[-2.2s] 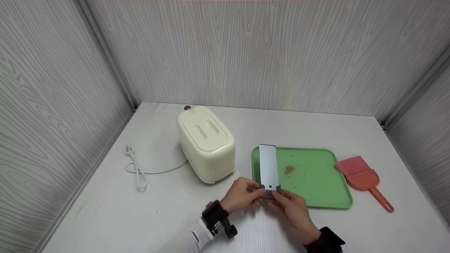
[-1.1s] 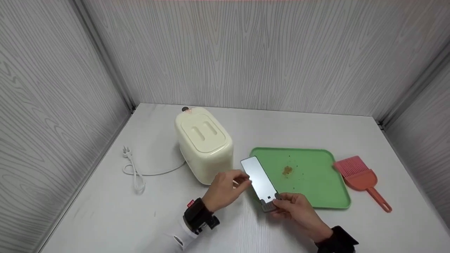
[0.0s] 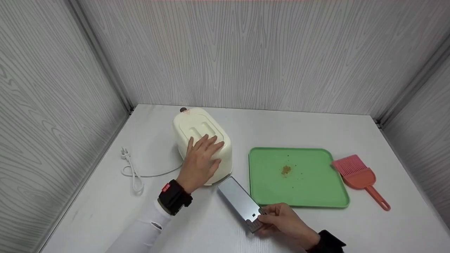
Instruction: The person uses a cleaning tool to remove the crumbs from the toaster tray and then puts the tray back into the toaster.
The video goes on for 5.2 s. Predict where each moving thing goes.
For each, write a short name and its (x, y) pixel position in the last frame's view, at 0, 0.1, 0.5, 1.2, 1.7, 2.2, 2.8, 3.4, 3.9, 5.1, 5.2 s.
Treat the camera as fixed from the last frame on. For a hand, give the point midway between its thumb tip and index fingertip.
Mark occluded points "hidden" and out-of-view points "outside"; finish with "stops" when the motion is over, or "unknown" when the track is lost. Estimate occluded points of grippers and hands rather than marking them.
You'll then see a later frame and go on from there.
metal toaster crumb tray: (242, 203) (241, 203) (236, 201) (233, 197) (231, 195) (229, 193) (227, 190) (226, 189) (225, 187) (223, 184) (223, 185)
right hand: (254, 214) (252, 214) (248, 212) (244, 210) (239, 206) (236, 201) (233, 197) (231, 193) (228, 188) (223, 180) (223, 179)

